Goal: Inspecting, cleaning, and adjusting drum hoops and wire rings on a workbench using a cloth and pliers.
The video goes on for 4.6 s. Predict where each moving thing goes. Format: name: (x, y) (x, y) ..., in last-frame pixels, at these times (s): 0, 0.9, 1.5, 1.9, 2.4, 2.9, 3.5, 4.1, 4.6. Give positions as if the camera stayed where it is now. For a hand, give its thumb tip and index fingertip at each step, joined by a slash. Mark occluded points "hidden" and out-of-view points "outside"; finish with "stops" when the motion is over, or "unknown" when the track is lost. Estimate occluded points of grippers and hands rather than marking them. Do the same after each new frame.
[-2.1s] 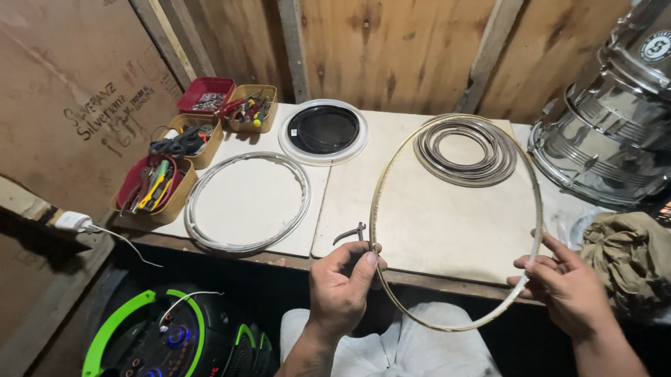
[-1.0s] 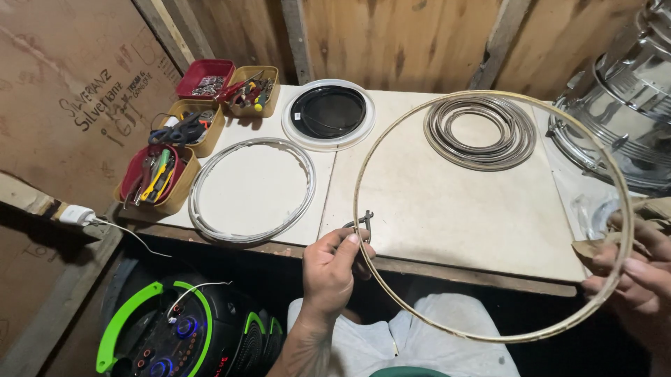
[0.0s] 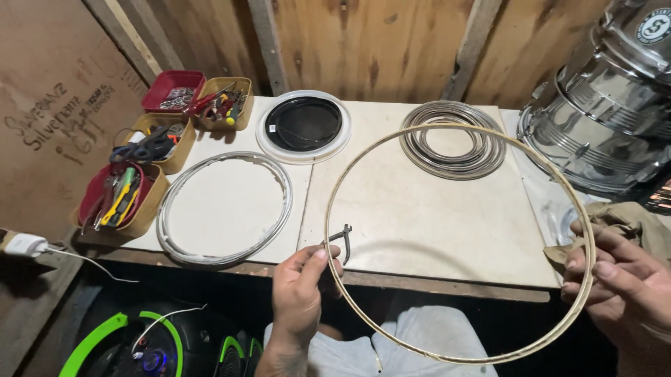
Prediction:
thin gold drum hoop: (459, 242) (468, 276) (470, 286) (461, 288) (449, 288) (432, 230) (428, 229) (440, 227) (436, 221)
left hand: (324, 250)/(338, 252) (328, 282)/(338, 314) (336, 304)/(359, 318) (333, 302)/(347, 329) (328, 305)/(347, 322) (313, 237)/(335, 242) (319, 230)/(332, 233) (339, 234)/(351, 233) (347, 233)/(353, 230)
right hand: (598, 269)/(579, 229) (606, 249)/(551, 250) (602, 255)/(542, 242) (593, 252)/(542, 254) (584, 251)/(529, 242) (572, 247)/(548, 224) (543, 252)/(535, 229) (534, 246)/(547, 279) (525, 246)/(521, 235)

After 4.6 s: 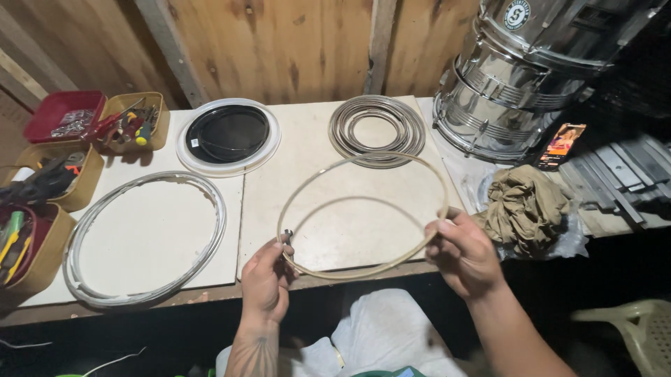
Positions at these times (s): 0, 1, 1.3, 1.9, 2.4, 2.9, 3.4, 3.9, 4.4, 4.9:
thin gold drum hoop: (363, 215) (313, 191) (317, 195) (319, 200) (319, 199) (318, 199) (316, 202) stops
left hand: (280, 243)/(287, 238) (277, 241)/(260, 227) (278, 244)/(265, 227) (277, 245)/(262, 229) (278, 243)/(263, 229) (281, 238)/(266, 230) (290, 239)/(266, 232) (291, 242)/(276, 235) stops
right hand: (441, 224)/(438, 215) (372, 206)/(374, 192) (376, 202)/(376, 192) (379, 200)/(377, 194) (376, 199)/(375, 193) (375, 201)/(374, 193) (371, 202)/(369, 202) (370, 207)/(369, 207) (376, 207)/(374, 202) (377, 207)/(374, 202)

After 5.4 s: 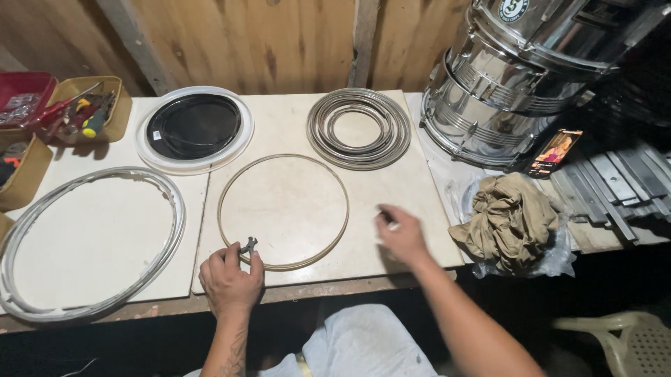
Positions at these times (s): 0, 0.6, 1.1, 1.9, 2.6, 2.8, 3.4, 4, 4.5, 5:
right hand: (377, 218)/(379, 207) (541, 169)/(551, 156) (541, 167)/(564, 161) (543, 173)/(560, 160) (541, 172)/(562, 159) (546, 175)/(564, 162) (545, 165)/(568, 151) (547, 162)/(567, 145) stops

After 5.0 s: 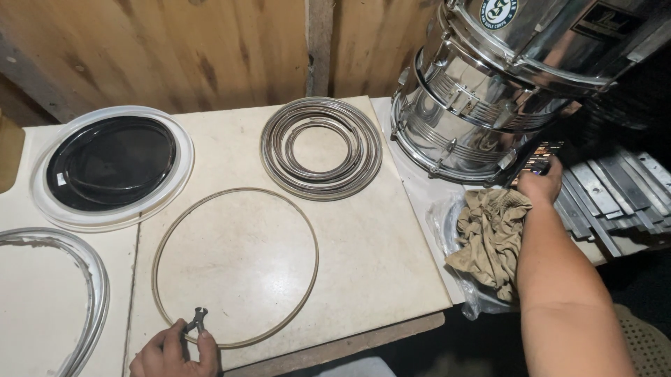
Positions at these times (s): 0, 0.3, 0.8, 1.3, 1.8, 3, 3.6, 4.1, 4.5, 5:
left hand: (200, 332)/(179, 319) (200, 334)/(180, 320) (200, 333)/(179, 320) (195, 332)/(179, 325) (199, 341)/(176, 330) (198, 347)/(178, 328) (198, 348)/(177, 330) (196, 347)/(177, 333) (198, 342)/(178, 332) (201, 340)/(182, 330)
right hand: (527, 173)/(550, 155) (528, 172)/(547, 155) (538, 165)/(541, 157) (373, 280)/(367, 267) (314, 287)/(313, 275) (309, 295)/(308, 281) stops

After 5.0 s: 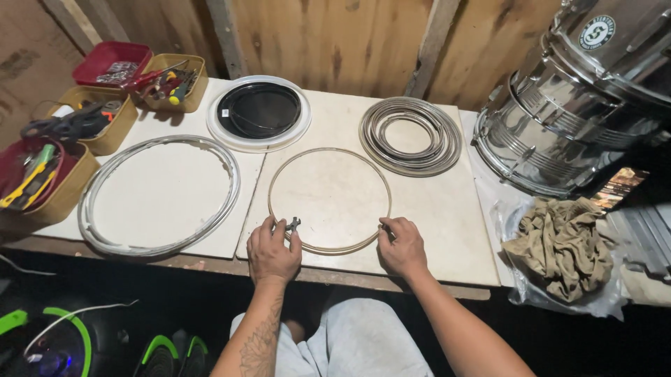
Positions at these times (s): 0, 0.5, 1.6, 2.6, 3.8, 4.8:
thin gold drum hoop: (329, 200) (331, 199) (330, 198) (334, 192) (331, 192) (335, 188)
small dark metal pliers: (290, 226) (290, 226) (289, 229) (246, 221) stops
left hand: (295, 233)/(284, 222) (295, 234)/(284, 222) (298, 242)/(276, 217) (282, 217)/(275, 212) (287, 223)/(277, 216) (281, 223)/(282, 218)
right hand: (382, 231)/(381, 221) (384, 231)/(382, 221) (370, 241)/(372, 227) (372, 235)/(378, 223) (393, 202)/(390, 205) (394, 206)/(396, 204)

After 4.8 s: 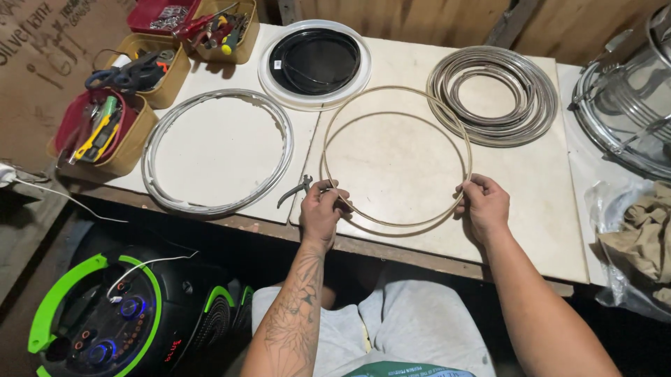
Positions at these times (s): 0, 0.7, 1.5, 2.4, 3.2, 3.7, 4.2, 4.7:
thin gold drum hoop: (396, 156) (400, 163) (399, 165) (399, 165) (397, 165) (392, 186) (378, 229) (388, 246)
left hand: (335, 192)/(336, 186) (336, 188)/(338, 186) (339, 185)/(343, 189) (338, 191)/(345, 187) (343, 190)/(347, 185) (370, 262)/(376, 252) (359, 346)/(370, 360) outside
right hand: (463, 182)/(465, 178) (477, 173)/(471, 172) (472, 177)/(470, 174) (478, 177)/(471, 172) (469, 182)/(467, 177) (468, 231)/(455, 213) (448, 258)/(431, 235) (464, 262)/(446, 235)

